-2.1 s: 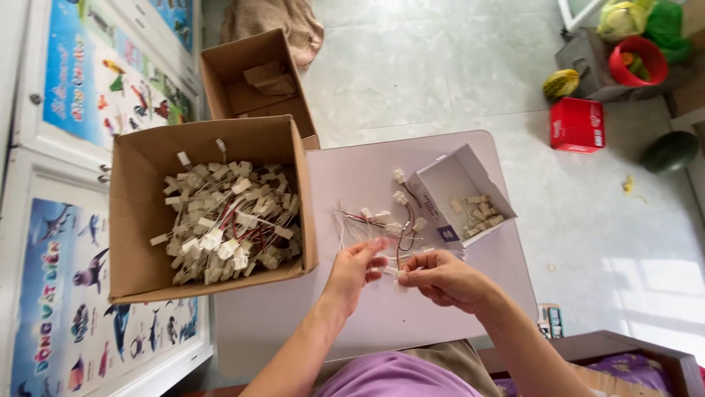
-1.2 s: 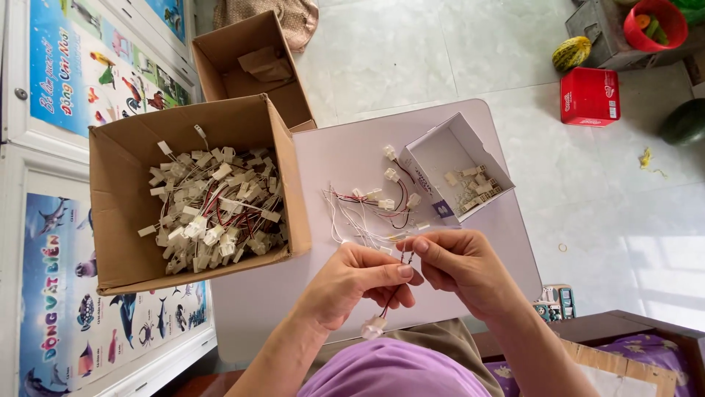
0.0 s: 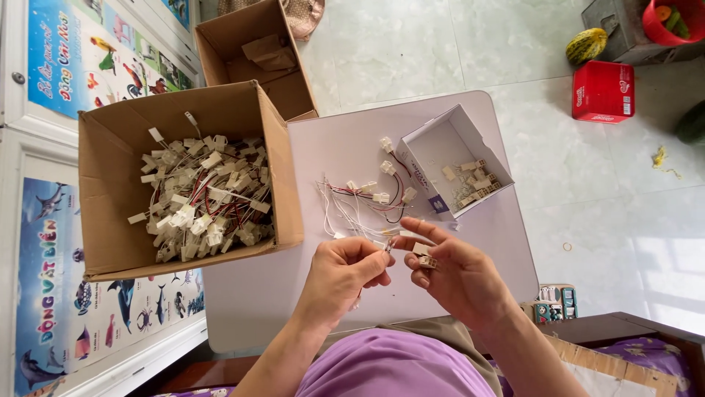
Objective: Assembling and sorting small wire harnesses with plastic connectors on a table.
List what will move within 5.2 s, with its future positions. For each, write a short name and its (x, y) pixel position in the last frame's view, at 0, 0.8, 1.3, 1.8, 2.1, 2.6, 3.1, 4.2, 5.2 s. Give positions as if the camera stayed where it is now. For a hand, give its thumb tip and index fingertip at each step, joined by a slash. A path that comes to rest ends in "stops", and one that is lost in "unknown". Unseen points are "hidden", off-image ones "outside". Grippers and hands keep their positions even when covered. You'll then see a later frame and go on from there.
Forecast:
red and black wire harness with white plug: (383, 256) (373, 297) (376, 303) (378, 302) (384, 304) (373, 305) (402, 269) (413, 251) (411, 255)
cream plastic connector housing: (421, 249) (422, 259) (425, 257) (428, 254) (428, 253) (421, 261) (415, 263) hidden (417, 251)
left hand: (384, 253)/(390, 262) (396, 263)/(399, 274) (395, 271)/(399, 280) (401, 275)/(402, 286) (405, 274)/(408, 286) (402, 276)/(401, 285) (399, 271)/(403, 278) (415, 226)/(413, 222) (416, 260)/(413, 244)
right hand: (435, 240)/(406, 220) (429, 248)/(396, 233) (415, 262)/(393, 257) (434, 258)/(426, 247) (434, 256)/(426, 249) (427, 264)/(418, 260) (423, 261)/(409, 259) (433, 243)/(422, 240) (432, 242)/(429, 245)

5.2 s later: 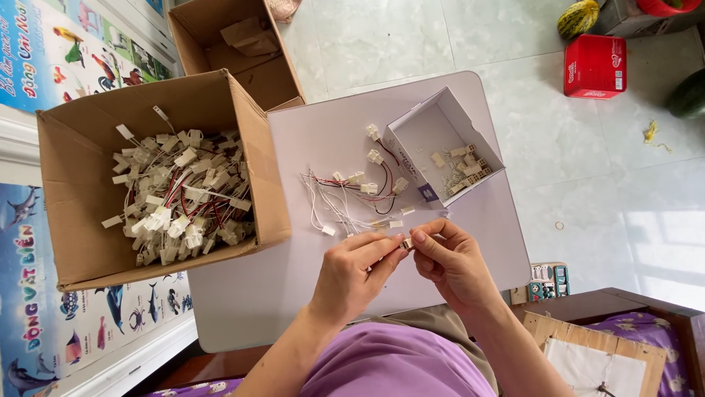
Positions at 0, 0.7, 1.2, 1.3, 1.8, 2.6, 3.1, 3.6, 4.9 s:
red and black wire harness with white plug: (401, 247) (395, 251) (394, 254) (394, 265) (354, 278) (371, 308) (415, 282) (404, 292) (393, 263)
white wire lead with white plug: (314, 212) (314, 212) (314, 212) (314, 212) (331, 218) (342, 270) (362, 287) (388, 254) (389, 262)
cream plastic connector housing: (407, 243) (398, 248) (395, 253) (394, 264) (361, 260) (388, 260) (413, 260) (410, 258) (394, 262)
left hand: (405, 252)/(402, 237) (392, 254)/(392, 238) (392, 260)/(392, 244) (389, 265)/(389, 249) (341, 241)/(339, 232) (352, 218)/(365, 216) (393, 262)/(403, 274) (390, 261)/(397, 285) (389, 265)/(385, 293)
right hand: (423, 233)/(420, 237) (414, 239)/(415, 244) (408, 241)/(411, 248) (404, 247)/(406, 254) (356, 242)/(353, 235) (368, 275)/(363, 281) (406, 235)/(396, 238) (401, 237)/(390, 243) (393, 246)/(384, 250)

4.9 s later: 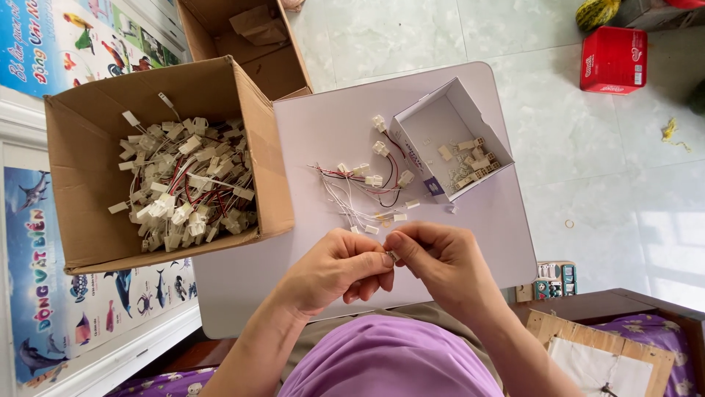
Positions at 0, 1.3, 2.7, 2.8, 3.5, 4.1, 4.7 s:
red and black wire harness with white plug: (393, 258) hidden (408, 256) (409, 257) (414, 238) (140, 215) hidden
white wire lead with white plug: (389, 256) hidden (408, 259) (409, 260) (410, 240) (112, 196) hidden
red and black wire harness with white plug: (338, 173) (338, 173) (338, 173) (338, 173) (338, 173) (338, 173) (373, 193)
cream plastic connector housing: (394, 257) hidden (423, 249) (425, 249) (419, 234) hidden hidden
left hand: (389, 260)/(385, 288) (415, 264)/(409, 284) (413, 241)/(416, 223) (411, 242)/(415, 226) (415, 242)/(413, 229) (249, 164)/(233, 149) (383, 198)/(380, 186)
right hand: (394, 240)/(385, 244) (420, 245)/(409, 255) (426, 231)/(413, 235) (425, 233)/(413, 237) (429, 224)/(428, 227) (435, 217)/(427, 221) (387, 197)/(393, 185)

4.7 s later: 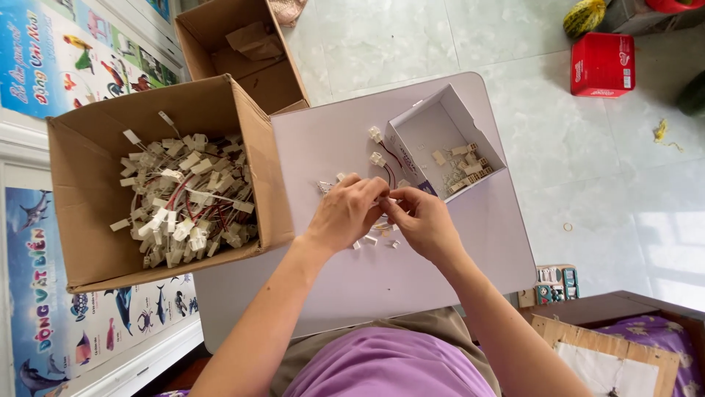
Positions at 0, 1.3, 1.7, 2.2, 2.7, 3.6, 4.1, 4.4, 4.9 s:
red and black wire harness with white plug: (372, 201) (398, 275) (390, 279) (388, 273) (372, 272) (372, 275) (385, 277) (399, 259) (404, 261)
cream plastic connector housing: hidden hidden hidden hidden (417, 227) (419, 238) stops
left hand: (382, 205)/(378, 194) (404, 242)/(420, 254) (405, 253)/(418, 269) (398, 253)/(411, 263) (383, 253)/(396, 267) (386, 255)/(396, 271) (398, 266)/(407, 284) (395, 265)/(399, 282) (396, 270)/(393, 290)
right hand: (386, 204)/(392, 193) (416, 223)/(407, 228) (413, 229)/(406, 236) (413, 229)/(410, 235) (424, 232)/(404, 200) (434, 236)/(419, 229) (441, 231)/(420, 230) (441, 230)/(420, 231) (435, 235)/(419, 232)

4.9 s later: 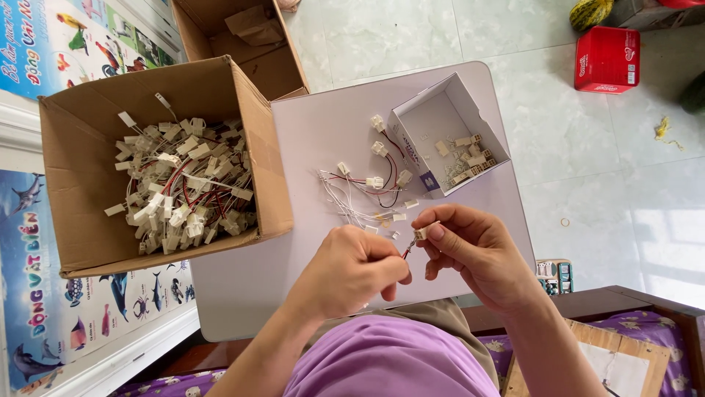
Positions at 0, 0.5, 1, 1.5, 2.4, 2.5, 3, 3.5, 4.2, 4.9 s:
red and black wire harness with white plug: (405, 254) (388, 264) (399, 244) (435, 268) (411, 265) (413, 273) (417, 240) (419, 245) (430, 268) (482, 246)
white wire lead with white plug: hidden hidden hidden (345, 202) (345, 202) (345, 202) (345, 202) (345, 202) (357, 203) (483, 157)
cream plastic connector housing: (424, 232) (411, 241) (402, 240) (410, 244) (421, 249) (421, 250) (420, 236) (421, 243) (434, 244) (523, 230)
left hand: (397, 263)/(394, 283) (398, 248)/(405, 269) (392, 251)/(382, 269) (399, 243)/(398, 240) (412, 238)/(416, 225) (413, 242)/(418, 231) (420, 246)/(415, 235) (418, 249)/(413, 240) (416, 216)/(410, 211) (350, 222)/(353, 203)
right hand: (437, 228)/(421, 225) (425, 234)/(407, 234) (415, 241)/(400, 238) (445, 238)/(440, 244) (426, 230)/(417, 243) (425, 230)/(414, 244) (433, 227)/(431, 233) (431, 232)/(431, 239) (435, 216)/(430, 232) (520, 205)/(509, 203)

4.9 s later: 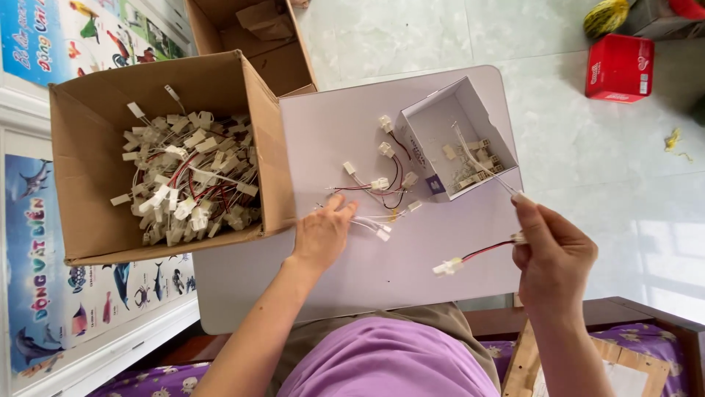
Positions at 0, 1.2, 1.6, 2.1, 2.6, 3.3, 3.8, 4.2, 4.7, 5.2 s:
red and black wire harness with white plug: (478, 254) (423, 287) (414, 278) (419, 239) (417, 235) (409, 236) (409, 237) (411, 235) (408, 245) (407, 240)
white wire lead with white plug: (480, 165) (389, 267) (384, 259) (408, 244) (409, 234) (403, 237) (404, 239) (408, 237) (403, 235) (402, 236)
cream plastic connector housing: (519, 238) (444, 248) (437, 247) (432, 233) (421, 234) (418, 234) (421, 235) (426, 231) (418, 241) (422, 239)
left hand: (348, 225)/(351, 207) (407, 228)/(416, 226) (404, 227)/(408, 225) (411, 248)/(405, 255) (411, 240)/(410, 248) (399, 246)/(393, 253) (395, 244)/(395, 256) (397, 246)/(394, 255) (394, 239)/(394, 248) (392, 247)/(387, 253)
right hand: (516, 213)/(506, 211) (433, 210)/(416, 207) (428, 208)/(421, 211) (444, 205)/(430, 222) (423, 215)/(414, 220) (417, 214)/(409, 219) (426, 215)/(414, 222) (435, 211)/(420, 219) (427, 231)/(417, 228) (428, 224)/(417, 233)

